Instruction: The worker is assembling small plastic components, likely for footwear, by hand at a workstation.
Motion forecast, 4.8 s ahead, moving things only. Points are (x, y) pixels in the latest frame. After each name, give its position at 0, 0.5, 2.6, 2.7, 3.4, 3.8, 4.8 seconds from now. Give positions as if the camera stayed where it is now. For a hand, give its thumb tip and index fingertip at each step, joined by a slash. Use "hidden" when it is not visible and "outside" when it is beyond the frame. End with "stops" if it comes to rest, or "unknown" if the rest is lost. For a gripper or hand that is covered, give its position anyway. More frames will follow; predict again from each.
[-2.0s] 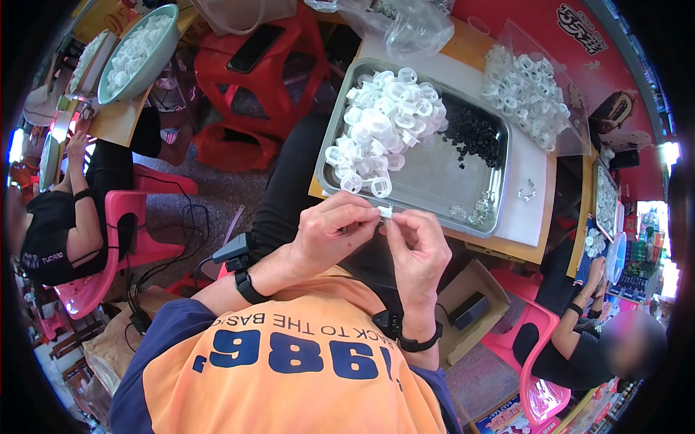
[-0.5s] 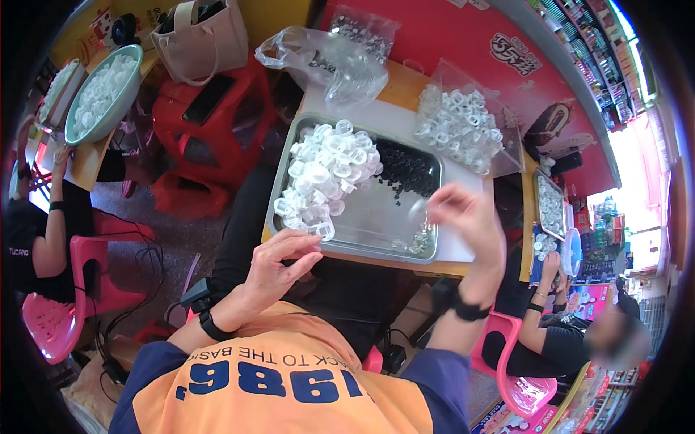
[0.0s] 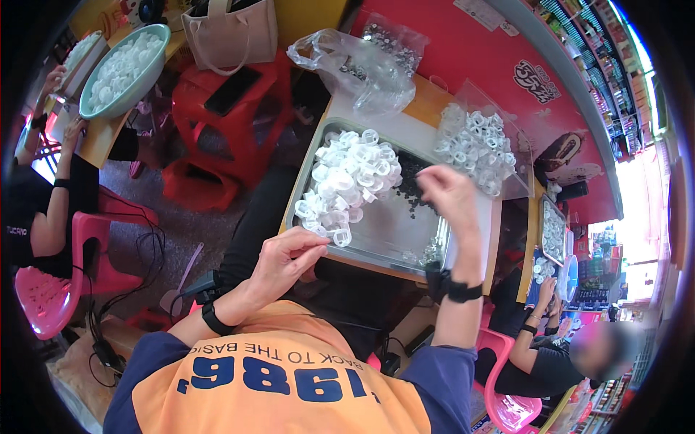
white plastic cap: hidden (372, 212) (341, 264) (337, 263) (344, 265) (351, 261) (339, 271)
small metal clip: hidden hidden hidden hidden (408, 262) (379, 264) (352, 265)
left hand: (320, 249)/(325, 241) (327, 243)/(335, 235) (331, 255)/(341, 252) (328, 255)/(338, 251) (335, 256)/(345, 252) (335, 249)/(350, 245) (338, 252)/(349, 260)
right hand: (426, 176)/(424, 171) (373, 224)/(377, 214) (402, 239)/(403, 237) (396, 237)/(396, 235) (409, 264)/(405, 252) (380, 269)/(380, 251) (357, 270)/(361, 263)

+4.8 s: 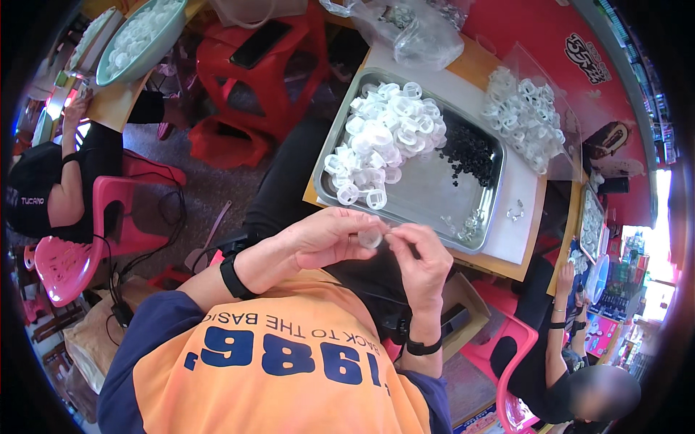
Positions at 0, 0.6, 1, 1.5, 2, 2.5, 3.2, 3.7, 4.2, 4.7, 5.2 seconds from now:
small metal clip: hidden hidden hidden hidden hidden hidden hidden (452, 198) (433, 223) (402, 239) hidden
left hand: (371, 215)/(382, 225) (368, 216)/(384, 215) (368, 215)/(384, 215) (364, 214)/(381, 215) (349, 210)/(363, 215) (354, 213)/(366, 219) (358, 216)/(369, 222) (358, 212)/(372, 216) (370, 218)/(383, 221) (375, 216)/(382, 228) (375, 218)/(379, 234)
right hand: (390, 237)/(396, 230) (385, 238)/(389, 229) (379, 241)/(382, 229) (378, 238)/(387, 222) (472, 211)/(474, 205) (451, 218)/(454, 215) (460, 189)/(462, 185) (455, 197)/(457, 191) (437, 227)/(436, 214) (405, 243)/(413, 234) (389, 246)/(391, 237)

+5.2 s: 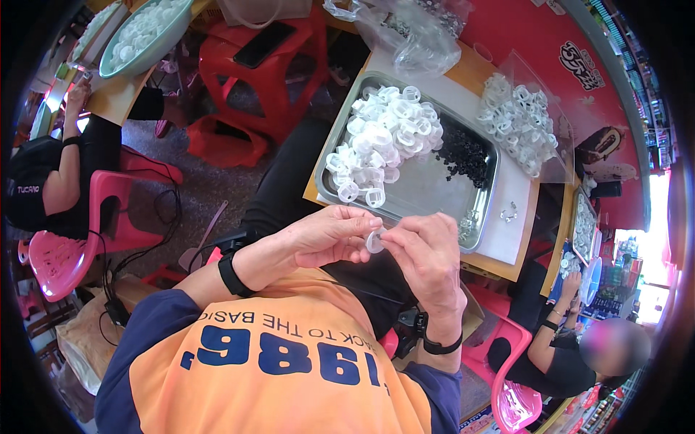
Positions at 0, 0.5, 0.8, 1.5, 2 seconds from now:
white plastic cap: (376, 241) (374, 242) (374, 240) (386, 231) (387, 222)
left hand: (375, 215)/(378, 231) (376, 220)/(375, 234) (374, 217)/(375, 232) (374, 230)/(375, 225) (370, 225)/(376, 217)
right hand: (388, 242)/(391, 233) (386, 244)/(384, 233) (382, 239)/(384, 230) (385, 236)/(391, 233) (388, 227)/(396, 222)

